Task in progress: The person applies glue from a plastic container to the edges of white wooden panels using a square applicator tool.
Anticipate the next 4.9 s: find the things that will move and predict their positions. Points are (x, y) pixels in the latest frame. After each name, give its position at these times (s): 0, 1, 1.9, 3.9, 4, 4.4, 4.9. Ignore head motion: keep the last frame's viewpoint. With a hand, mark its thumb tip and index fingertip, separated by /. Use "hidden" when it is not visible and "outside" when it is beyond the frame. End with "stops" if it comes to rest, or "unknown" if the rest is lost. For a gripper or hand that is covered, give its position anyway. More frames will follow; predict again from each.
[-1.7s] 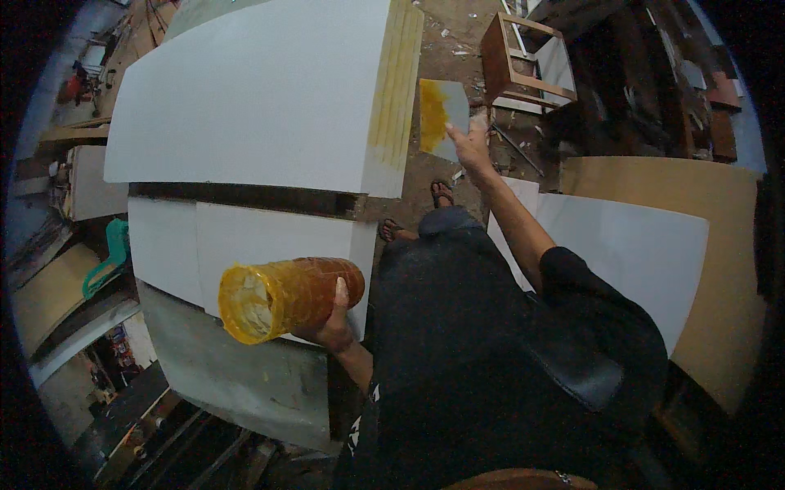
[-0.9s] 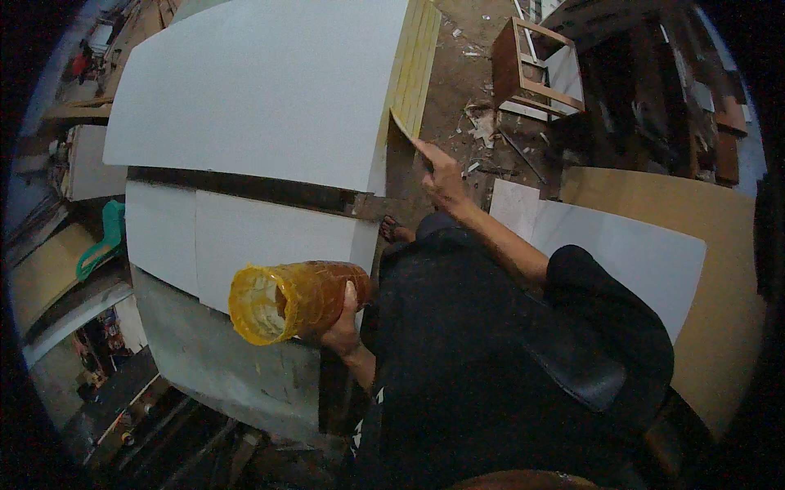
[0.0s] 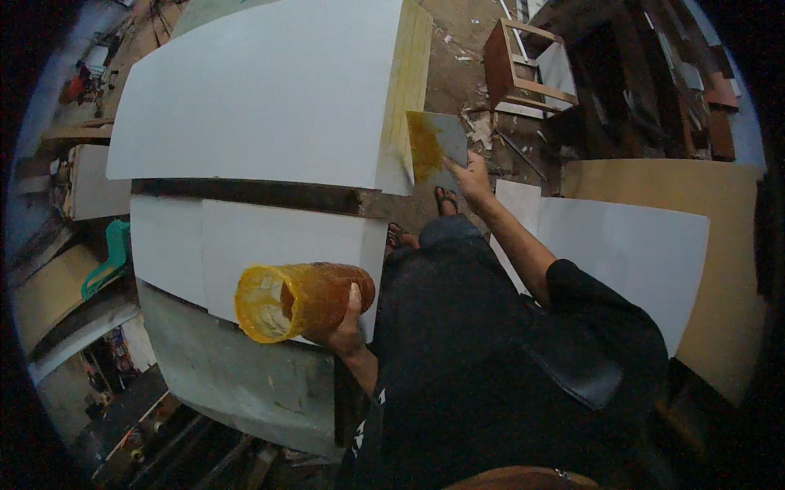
plastic container of yellow glue: (303, 300) (301, 317) (286, 308) (301, 312) (300, 311) (307, 318) (299, 308)
white square glue applicator: (435, 147) (394, 166) (410, 152) (418, 104) (416, 105) (412, 135) (416, 204)
left hand: (353, 289)/(295, 283) (344, 299)/(289, 304) (328, 288)/(272, 299) (340, 300)/(292, 300) (338, 302)/(294, 299) (348, 302)/(299, 303) (343, 295)/(295, 295)
right hand: (443, 160)/(442, 154) (387, 202)/(399, 167) (414, 169)/(414, 158) (441, 130)/(425, 104) (441, 131)/(424, 104) (440, 153)/(417, 132) (426, 226)/(416, 206)

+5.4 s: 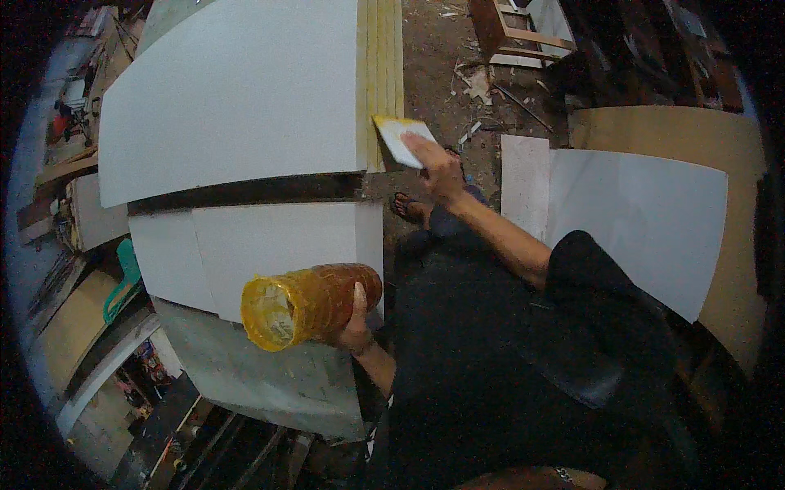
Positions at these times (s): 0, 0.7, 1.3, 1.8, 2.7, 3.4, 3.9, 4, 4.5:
plastic container of yellow glue: (309, 304) (314, 294) (350, 325) (358, 342) (328, 332) (329, 335) (367, 342) (374, 337) (395, 330)
white square glue applicator: (405, 140) (407, 147) (452, 149) (423, 162) (434, 149) (414, 103) (412, 102) (414, 103) (409, 93)
left hand: (353, 279)/(304, 275) (366, 282)/(311, 274) (395, 317)/(361, 302) (400, 333)/(366, 317) (374, 330)/(332, 315) (375, 332)/(326, 321) (409, 325)/(375, 322) (416, 320)/(384, 316) (441, 304)/(395, 305)
right hand: (434, 165)/(423, 137) (416, 166)/(407, 145) (466, 170)/(453, 147) (431, 174)/(418, 164) (451, 173)/(434, 150) (434, 117)/(419, 102) (422, 113)/(407, 110) (426, 116)/(411, 115) (418, 105)/(404, 103)

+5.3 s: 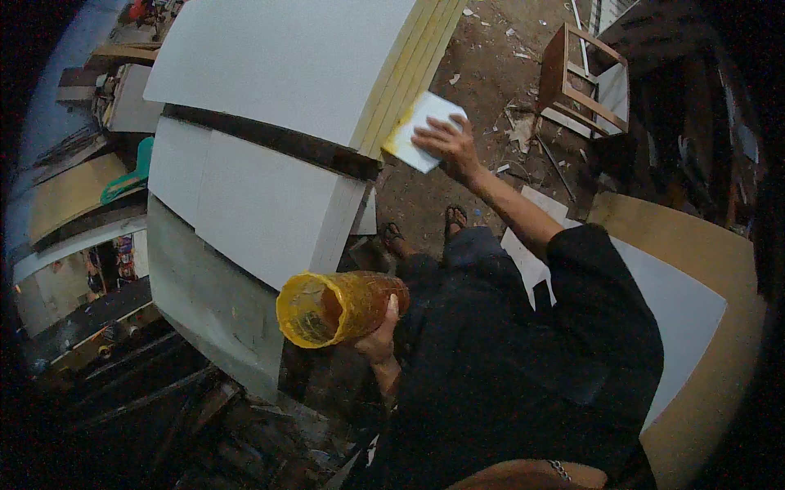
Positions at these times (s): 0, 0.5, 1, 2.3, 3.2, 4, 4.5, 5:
plastic container of yellow glue: (340, 307) (344, 303) (339, 314) (334, 303) (325, 276) (391, 249) (396, 239) (401, 234)
white square glue applicator: (422, 131) (435, 100) (436, 161) (460, 89) (473, 58) (470, 32) (497, 45) outside
left hand: (391, 298)/(346, 285) (361, 306)/(355, 284) (381, 309)/(356, 292) (378, 301)/(330, 291) (381, 263)/(326, 258) (435, 235)/(377, 231) (439, 227)/(386, 221) (445, 222)/(393, 213)
right hand: (430, 143)/(415, 136) (447, 114)/(427, 103) (444, 172)/(428, 167) (464, 101)/(454, 97) (483, 71)/(467, 67) (479, 41)/(465, 33) (506, 53)/(498, 46) (489, 8)/outside

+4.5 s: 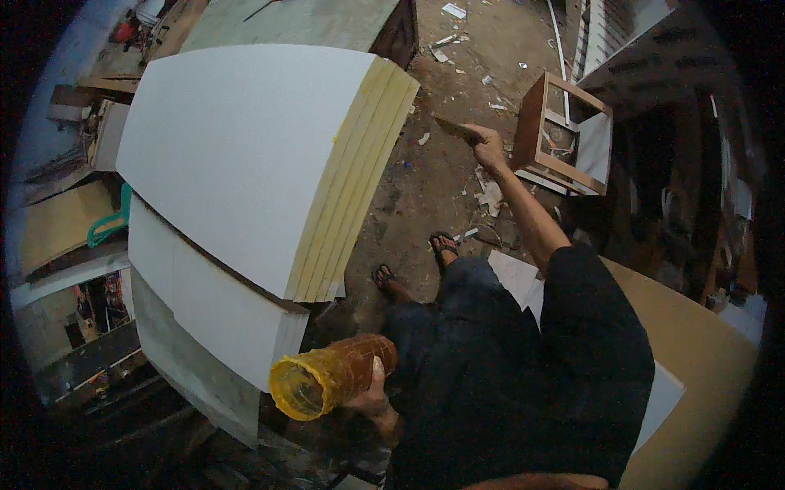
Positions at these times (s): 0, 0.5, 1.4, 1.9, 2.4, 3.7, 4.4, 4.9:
plastic container of yellow glue: (330, 374) (332, 372) (332, 365) (322, 381) (352, 422) (348, 426) (341, 390) (343, 360)
white square glue applicator: (456, 129) (432, 88) (458, 146) (397, 252) (363, 281) (388, 291) (366, 372) (317, 415)
left hand: (368, 361)/(321, 358) (373, 359)/(326, 353) (377, 356)/(318, 361) (370, 373)/(322, 371) (381, 415)/(347, 414) (379, 421)/(349, 415) (370, 399)/(339, 395) (370, 375)/(333, 365)
right hand: (466, 137)/(457, 130) (442, 100)/(430, 88) (458, 147)/(444, 146) (410, 265)/(392, 257) (374, 289)/(356, 287) (403, 293)/(385, 287) (398, 381)/(381, 377) (381, 403)/(330, 412)

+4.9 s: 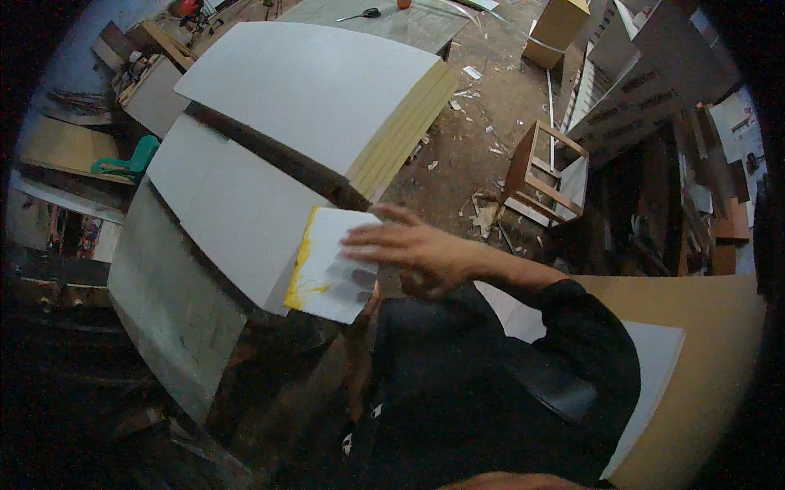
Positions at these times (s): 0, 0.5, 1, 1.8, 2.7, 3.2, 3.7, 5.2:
plastic container of yellow glue: (349, 282) (356, 256) (369, 238) (354, 261) (347, 239) (352, 243) (351, 259) (264, 447)
white square glue applicator: (334, 263) (299, 262) (314, 245) (296, 268) (284, 245) (291, 252) (295, 280) (237, 461)
left hand: (380, 287)/(343, 272) (364, 259)/(332, 251) (376, 235)/(340, 235) (366, 249)/(329, 263) (362, 233)/(326, 237) (363, 238)/(325, 241) (362, 254)/(332, 269) (269, 438)/(253, 445)
right hand: (403, 265)/(358, 242) (437, 96)/(422, 73) (425, 114)/(408, 100) (463, 63)/(459, 50) (415, 78)/(430, 44) (415, 105)/(437, 55) (455, 110)/(461, 101) (250, 334)/(252, 359)

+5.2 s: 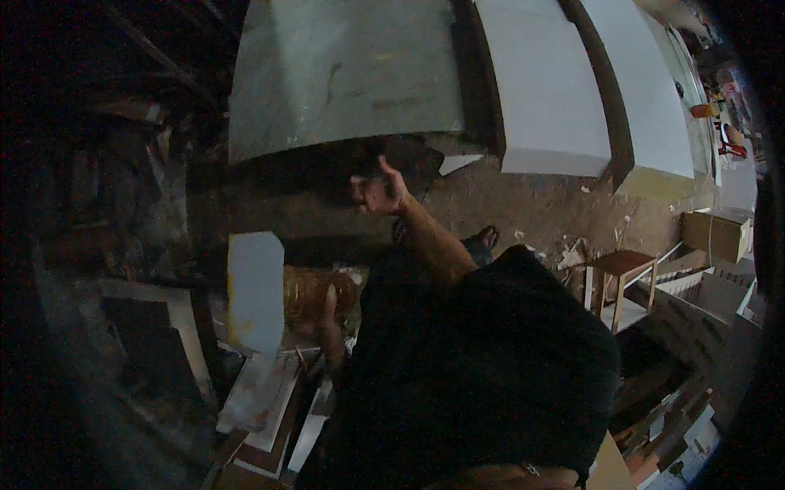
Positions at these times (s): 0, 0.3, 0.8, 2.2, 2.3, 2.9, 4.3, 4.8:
plastic container of yellow glue: (314, 298) (327, 275) (336, 268) (649, 170) (652, 171) (652, 167) (638, 173) (626, 164)
white square glue applicator: (256, 292) (268, 268) (278, 250) (644, 228) (645, 228) (651, 232) (648, 231) (625, 228)
left hand: (337, 295)/(294, 284) (343, 293)/(300, 277) (357, 287)/(314, 263) (634, 179)/(652, 142) (638, 175)/(657, 141) (641, 165)/(658, 140) (625, 172)/(640, 146) (613, 160)/(630, 133)
right hand: (383, 155)/(358, 180) (424, 129)/(437, 133) (446, 172)/(468, 153) (653, 245)/(652, 232) (653, 243)/(652, 230) (660, 247)/(657, 231) (657, 245)/(657, 229) (634, 242)/(635, 226)

